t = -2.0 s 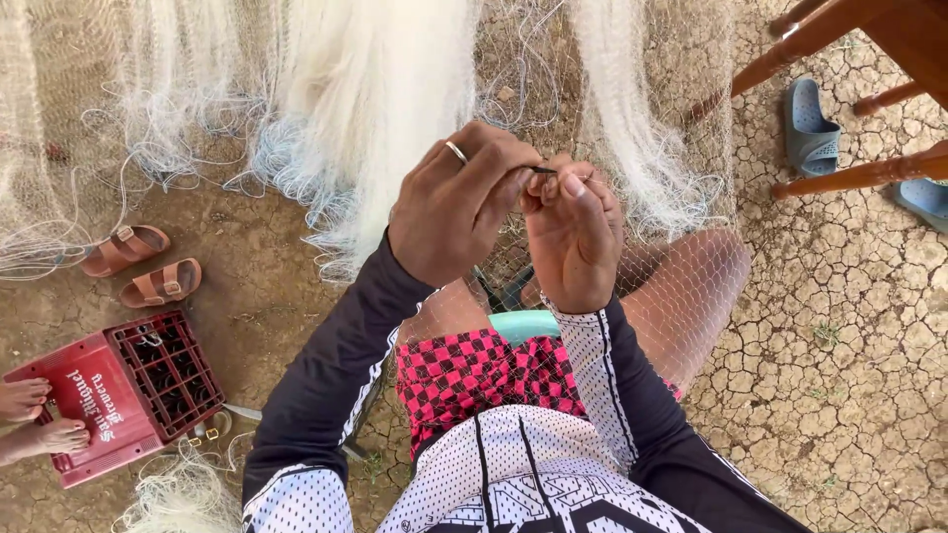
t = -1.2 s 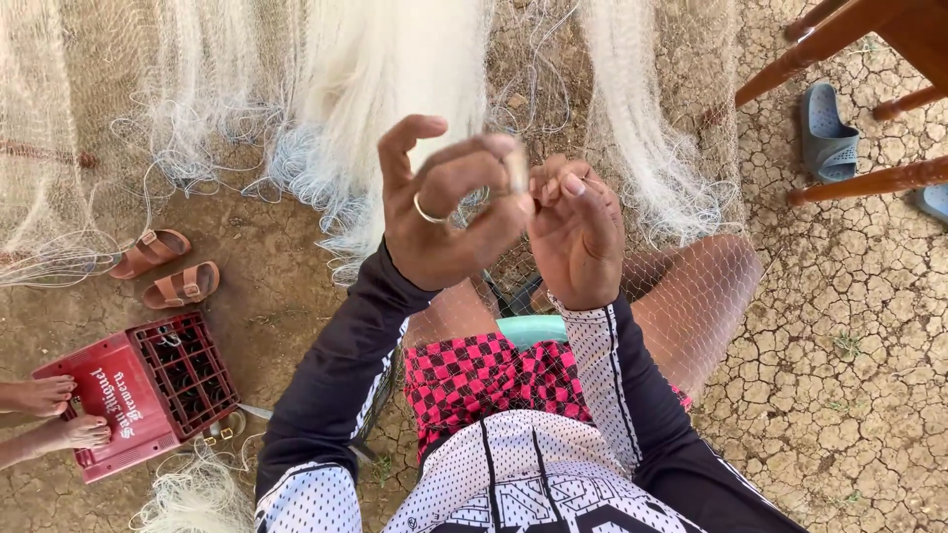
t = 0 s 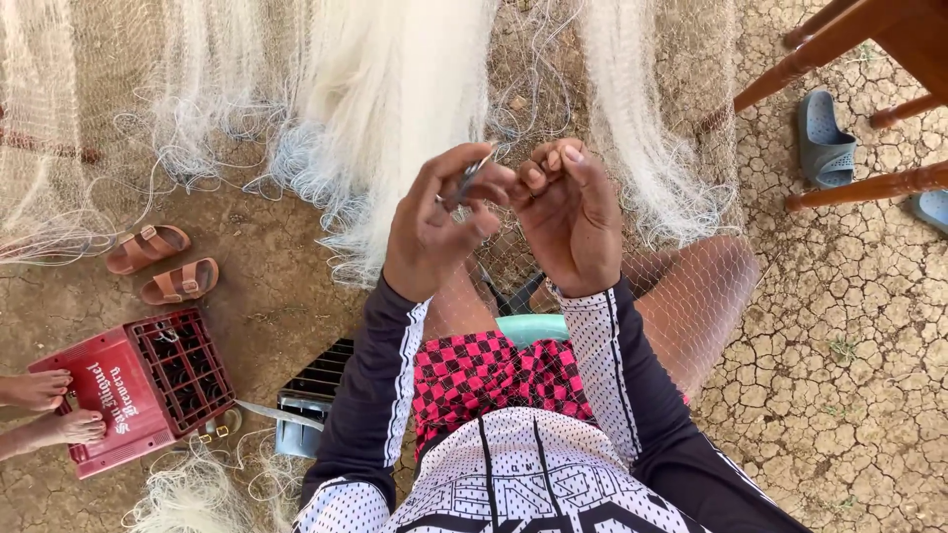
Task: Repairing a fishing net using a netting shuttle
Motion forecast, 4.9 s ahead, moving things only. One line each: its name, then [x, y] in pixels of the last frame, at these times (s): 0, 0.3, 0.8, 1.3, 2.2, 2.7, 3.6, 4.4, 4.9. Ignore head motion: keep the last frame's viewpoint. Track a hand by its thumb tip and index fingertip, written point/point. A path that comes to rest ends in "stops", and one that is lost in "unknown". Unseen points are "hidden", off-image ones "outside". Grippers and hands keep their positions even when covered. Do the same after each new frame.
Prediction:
netting shuttle: [468, 179] [441, 120] [372, 107] [530, 184] [517, 167] [540, 167] [497, 172] [212, 453] [295, 518]
fine white fishing net: [625, 178] [621, 179] [642, 181] [639, 182] [633, 183] [631, 183] [637, 184] [617, 193] [604, 202]
left hand: [489, 211]/[485, 152] [469, 125]/[458, 124] [413, 126]/[420, 123] [537, 198]/[541, 164] [522, 172]/[523, 170] [524, 167]/[546, 158] [475, 191]/[482, 171] [191, 486]/[188, 484] outside
right hand: [570, 155]/[565, 158] [562, 167]/[561, 174] [577, 169]/[576, 175] [578, 170]/[574, 174] [580, 169]/[575, 182] [579, 168]/[573, 181] [563, 171]/[564, 184] [547, 182]/[551, 192] [540, 193]/[545, 206]

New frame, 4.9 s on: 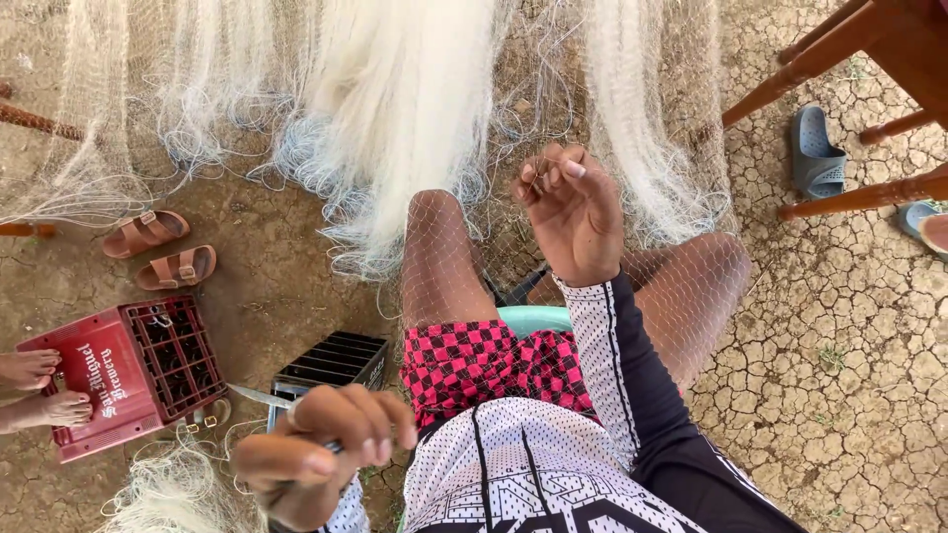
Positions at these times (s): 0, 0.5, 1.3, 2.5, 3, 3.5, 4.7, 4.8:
netting shuttle: [329, 447] hidden hidden [508, 137] [559, 125] [577, 156] [563, 360] [560, 379]
fine white fishing net: [625, 178] [623, 176] [629, 173] [655, 177] [669, 172] [674, 172] [643, 172] [635, 172]
left hand: [330, 468]/[325, 472] [432, 451]/[445, 456] [511, 355]/[526, 356] [539, 153]/[559, 139] [572, 142]/[573, 135] [565, 161]/[580, 149] [574, 378]/[579, 383] [575, 393]/[578, 402]
right hand: [564, 167]/[568, 181] [605, 191]/[585, 194] [641, 216]/[597, 216] [605, 191]/[622, 189] [599, 199]/[617, 192] [618, 206]/[619, 187] [634, 192]/[606, 175] [634, 187]/[604, 175]

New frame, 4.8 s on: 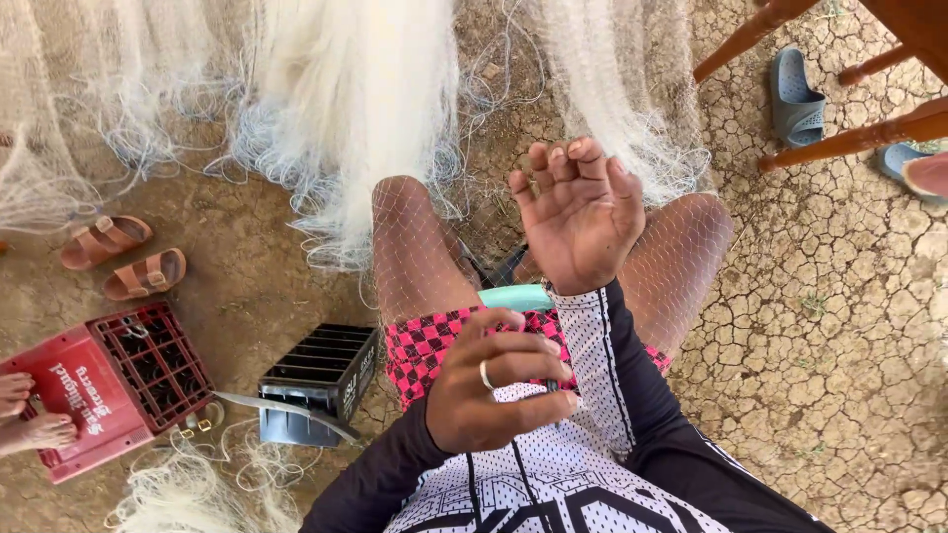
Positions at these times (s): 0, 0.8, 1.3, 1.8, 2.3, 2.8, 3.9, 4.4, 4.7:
netting shuttle: [550, 382] hidden hidden [497, 170] [475, 160] hidden hidden [502, 454] [459, 434]
fine white fishing net: [613, 151] [610, 161] [622, 158] [624, 158] [634, 157] [645, 151] [620, 176] [600, 171] [584, 168]
left hand: [567, 396]/[570, 405] [533, 414]/[556, 414] [539, 400]/[559, 396] [506, 172]/[516, 172] [526, 183]/[544, 175] [438, 381]/[454, 385] unknown
right hand: [613, 167]/[580, 157] [536, 186]/[558, 167] [524, 198]/[551, 172] [541, 195]/[555, 164] [546, 181]/[556, 153] [559, 167]/[564, 157] [579, 186]/[555, 189] [593, 214]/[548, 213] [604, 203]/[555, 213]

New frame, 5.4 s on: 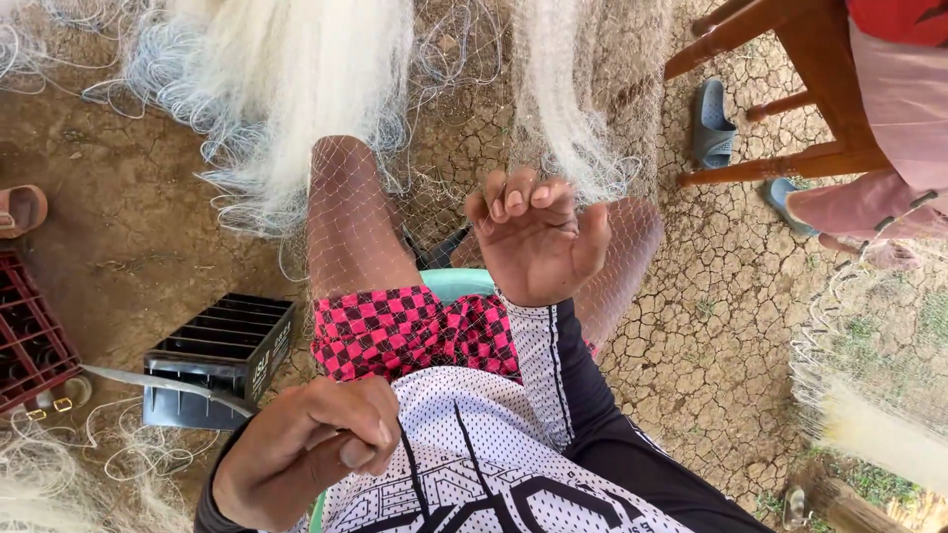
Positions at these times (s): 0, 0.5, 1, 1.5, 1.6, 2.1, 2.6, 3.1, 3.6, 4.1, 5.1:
netting shuttle: [348, 432] [333, 423] [371, 435] [392, 429] [385, 432] [354, 428] [411, 276] [453, 163] [522, 138] [551, 158] hidden
fine white fishing net: [575, 155] [562, 154] [566, 155] [568, 157] [569, 158] [574, 154] [579, 155] [597, 152] [610, 154] stops
left hand: [364, 441]/[386, 441] [342, 434]/[368, 433] [375, 442]/[398, 442] [405, 436]/[420, 442] [395, 436]/[414, 441] [359, 433]/[382, 431] [462, 501]/[489, 514] [491, 171]/[501, 166] [531, 147]/[541, 129] [545, 149]/[565, 139] [505, 162]/[544, 193]
right hand: [600, 206]/[542, 209] [590, 201]/[540, 211] [585, 206]/[531, 218] [582, 206]/[529, 220] [583, 206]/[531, 217] [594, 194]/[539, 193] [506, 201]/[532, 178] [582, 172]/[570, 179] [601, 167]/[580, 168] [578, 158]/[563, 153] [590, 153]/[578, 153]

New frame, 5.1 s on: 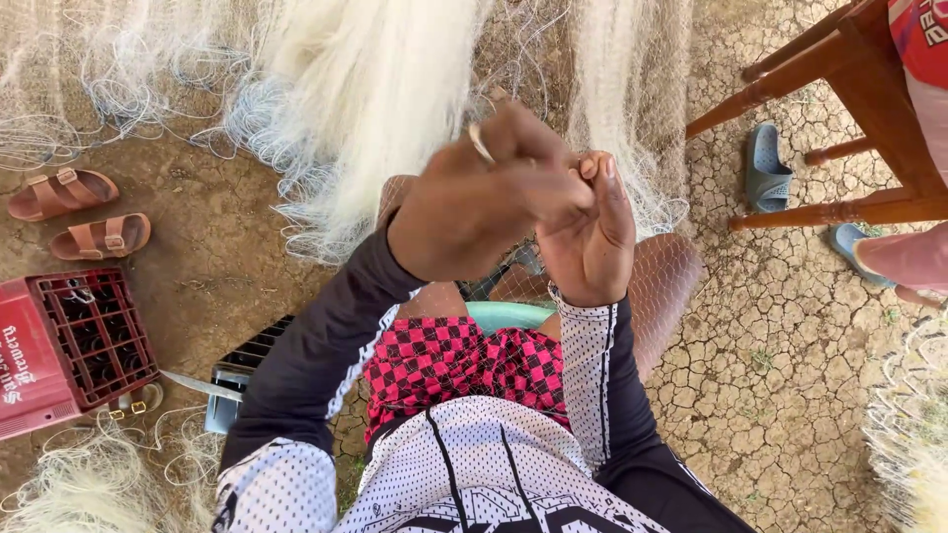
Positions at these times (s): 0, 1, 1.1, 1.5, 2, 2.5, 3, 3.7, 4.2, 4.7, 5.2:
netting shuttle: hidden [547, 149] [547, 149] [553, 148] [382, 194] [345, 194] [292, 177] [240, 383] hidden hidden hidden
left hand: [509, 173]/[547, 202] [540, 148]/[553, 151] [540, 148]/[554, 150] [559, 172]/[562, 161] [401, 200]/[427, 182] [359, 206]/[388, 191] [314, 192]/[338, 180] [279, 373]/[282, 377] [490, 421]/[515, 423] [502, 415]/[528, 414] [505, 419]/[530, 420]
right hand: [601, 175]/[590, 174] [612, 167]/[599, 179] [611, 169]/[596, 179] [603, 169]/[588, 167] [592, 161]/[581, 168] [581, 157]/[573, 158] [589, 158]/[591, 159] [584, 168]/[580, 172] [594, 181]/[586, 181] [599, 182]/[590, 181] [601, 191]/[587, 175]

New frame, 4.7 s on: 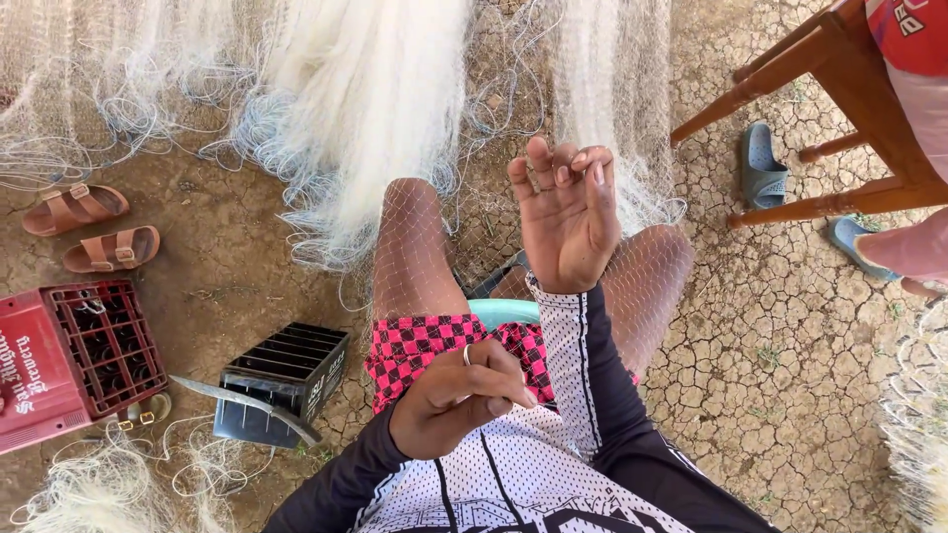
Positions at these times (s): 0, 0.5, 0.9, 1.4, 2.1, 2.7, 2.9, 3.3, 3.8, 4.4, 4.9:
netting shuttle: hidden hidden hidden hidden hidden hidden [478, 136] [531, 124] [546, 141] hidden hidden
fine white fishing net: [613, 178] [616, 173] [611, 170] [607, 172] [619, 174] [617, 176] [619, 178] [636, 177] [637, 180] [612, 183] [613, 183]
left hand: [505, 401]/[531, 399] [509, 404]/[533, 404] [515, 410]/[538, 408] [516, 410]/[540, 410] [521, 425]/[544, 428] [482, 303]/[511, 300] [512, 135]/[524, 140] [546, 139]/[560, 135] [569, 153]/[592, 168] [564, 384]/[571, 389] [536, 364]/[550, 375]
right hand: [591, 173]/[583, 173] [594, 183]/[579, 167] [571, 184]/[571, 162] [555, 179]/[559, 170] [580, 198]/[597, 188] [551, 192]/[587, 184] [553, 188]/[584, 187] [564, 196]/[595, 187] [581, 195]/[598, 188] [557, 199]/[570, 187] [542, 208]/[558, 200]

